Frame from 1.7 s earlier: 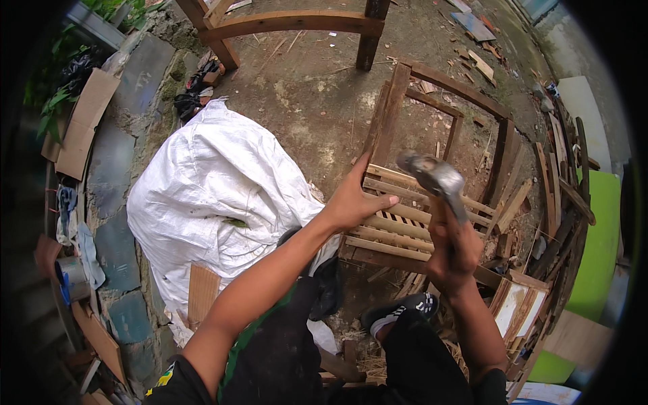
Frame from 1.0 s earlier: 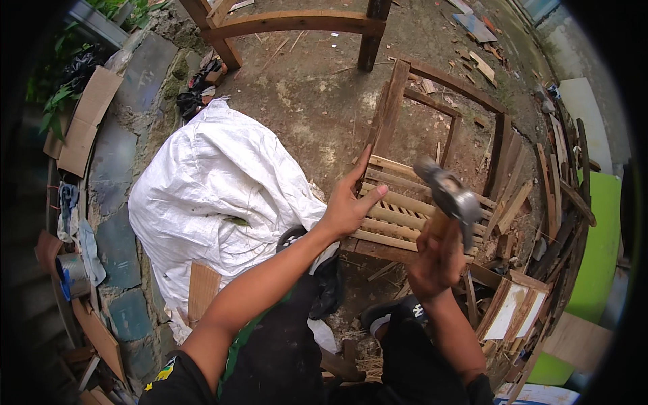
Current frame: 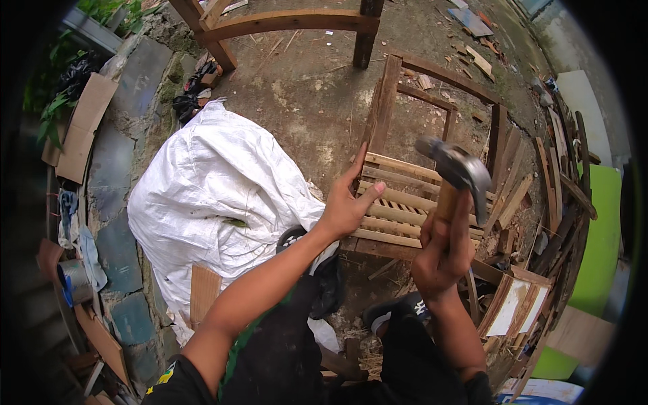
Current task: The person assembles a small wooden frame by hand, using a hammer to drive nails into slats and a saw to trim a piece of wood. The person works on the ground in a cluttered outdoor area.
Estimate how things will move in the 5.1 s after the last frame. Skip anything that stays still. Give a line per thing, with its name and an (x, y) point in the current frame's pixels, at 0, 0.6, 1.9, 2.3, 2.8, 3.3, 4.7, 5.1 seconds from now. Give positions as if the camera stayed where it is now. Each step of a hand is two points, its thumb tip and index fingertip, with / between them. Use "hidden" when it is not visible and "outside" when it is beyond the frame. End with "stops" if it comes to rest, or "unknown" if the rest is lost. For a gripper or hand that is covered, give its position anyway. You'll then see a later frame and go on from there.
claw hammer with wooden handle: (450, 192) (429, 189) hidden (397, 256) stops
small slatted wooden frame: (425, 165) (426, 165) (418, 184) (419, 157) (408, 155) (417, 156) (397, 158) (399, 159)
left hand: (386, 185)/(365, 145) (387, 183)/(364, 143) (344, 160)/(354, 174) (353, 165)/(357, 164) (337, 178)/(343, 168) (336, 157)/(358, 177) (357, 124)/(356, 120) (355, 130)/(340, 104)
right hand: (435, 220)/(450, 186) (416, 214)/(422, 173) (504, 199)/(473, 198) (487, 221)/(459, 206) (500, 221)/(478, 196) (504, 212)/(480, 212) (466, 140)/(475, 120) (472, 138)/(487, 117)

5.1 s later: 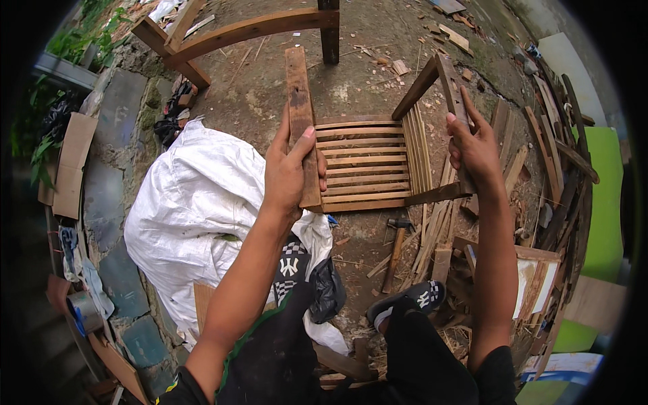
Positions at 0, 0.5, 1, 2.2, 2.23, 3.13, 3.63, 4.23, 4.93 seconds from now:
small slatted wooden frame: (371, 152) (371, 151) (371, 150) (406, 308) (406, 308) (376, 169) (388, 160) (400, 135) (370, 125)
left hand: (314, 130)/(300, 106) (312, 124)/(298, 101) (313, 121)/(304, 100) (310, 37)/(310, 12) (368, 63)/(340, 34) (333, 157)/(297, 123) (319, 138)/(298, 109) (347, 88)/(343, 114) (287, 93)/(267, 88)
right hand: (447, 116)/(462, 91) (452, 120)/(464, 94) (445, 116)/(459, 91) (611, 222)/(602, 180) (600, 217)/(589, 180) (440, 160)/(449, 153) (460, 131)/(463, 127) (356, 187)/(374, 163) (459, 142)/(456, 144)

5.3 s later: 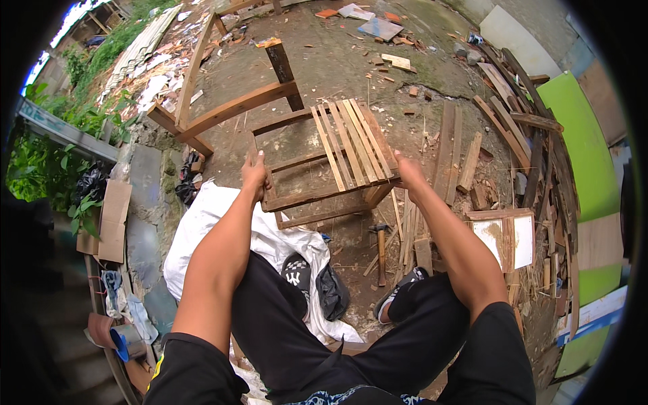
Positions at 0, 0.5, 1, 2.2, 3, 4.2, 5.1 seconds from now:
small slatted wooden frame: (326, 160) (331, 165) (333, 172) stops
left hand: (262, 150)/(252, 152) (272, 145)/(256, 149) (291, 138)/(276, 135) (371, 294)/(364, 287) (368, 287)/(362, 281) (361, 289)/(355, 286) (362, 289)/(357, 287)
right hand: (395, 150)/(393, 161) (394, 173)/(390, 182) (454, 166)/(441, 166) (396, 293)/(401, 287) (387, 273)/(391, 267) (388, 271)/(391, 268) (398, 264)/(405, 261)

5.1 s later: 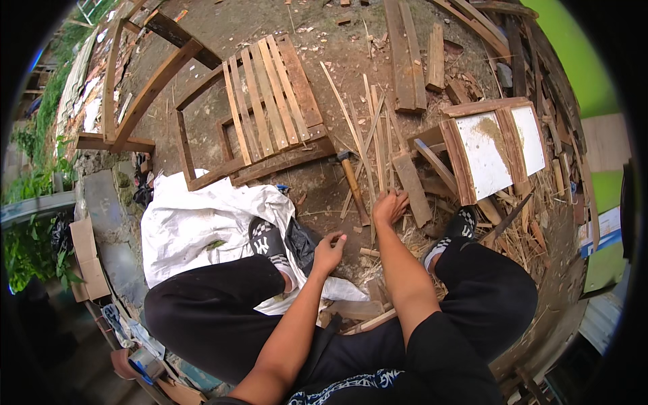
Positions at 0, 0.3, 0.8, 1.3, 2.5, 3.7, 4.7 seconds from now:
thin wooden slat: hidden (385, 157) (387, 118) (259, 142) (251, 135) (253, 132) (256, 130)
left hand: (344, 235)/(340, 234) (341, 234)/(336, 233) (349, 197)/(344, 185) (236, 131)/(242, 135) (255, 124)/(255, 128) (261, 132)/(262, 130) (266, 129)/(264, 127)
right hand: (382, 194)/(391, 188) (374, 198)/(379, 195) (393, 181)/(400, 175) (300, 208)/(299, 207) (270, 203)/(269, 178) (270, 201)/(271, 176) (271, 182)/(278, 166)

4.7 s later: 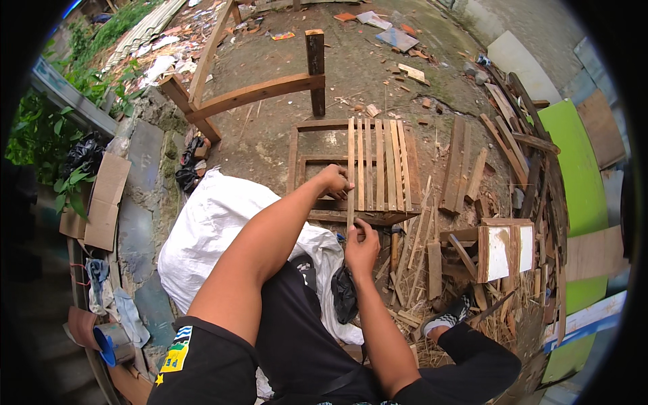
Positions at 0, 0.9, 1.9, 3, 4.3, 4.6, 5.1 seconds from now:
thin wooden slat: (351, 183) (366, 182) (353, 173) (349, 179) (350, 185) stops
left hand: (357, 186)/(352, 183) (369, 196)/(363, 197) (352, 159)/(350, 160) (349, 166)/(346, 168) stops
right hand: (352, 229)/(360, 219) (379, 236)/(376, 234) (349, 218)/(357, 209) (344, 225)/(351, 213) (353, 212)/(345, 217) stops

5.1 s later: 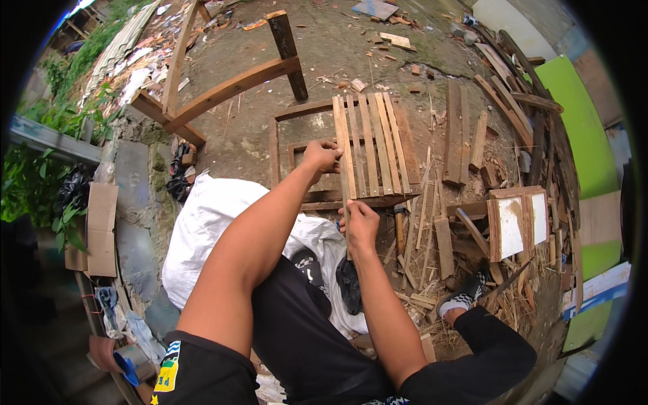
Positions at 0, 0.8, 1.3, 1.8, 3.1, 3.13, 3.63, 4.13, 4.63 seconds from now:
thin wooden slat: (343, 170) (334, 182) (454, 246) (525, 304) (548, 248) (543, 247) (509, 222) (511, 225) (513, 230)
hand saw with wooden handle: (508, 279) (508, 279) (508, 279) (508, 279) (508, 279) (508, 279) (498, 286) (508, 293) (522, 257)
left hand: (342, 149)/(339, 151) (360, 123)/(355, 105) (482, 281)/(477, 271) (528, 328)/(529, 313) (552, 264)/(546, 253) (548, 259)/(541, 249) (517, 230)/(512, 224) (522, 235)/(517, 231) (525, 237)/(523, 234)
right hand: (349, 200)/(343, 203) (359, 222)/(358, 221) (489, 296)/(488, 288) (532, 335)/(532, 326) (573, 291)/(572, 283) (570, 291)/(569, 284) (470, 299)/(478, 299) (487, 309)/(487, 308) (507, 313)/(503, 316)

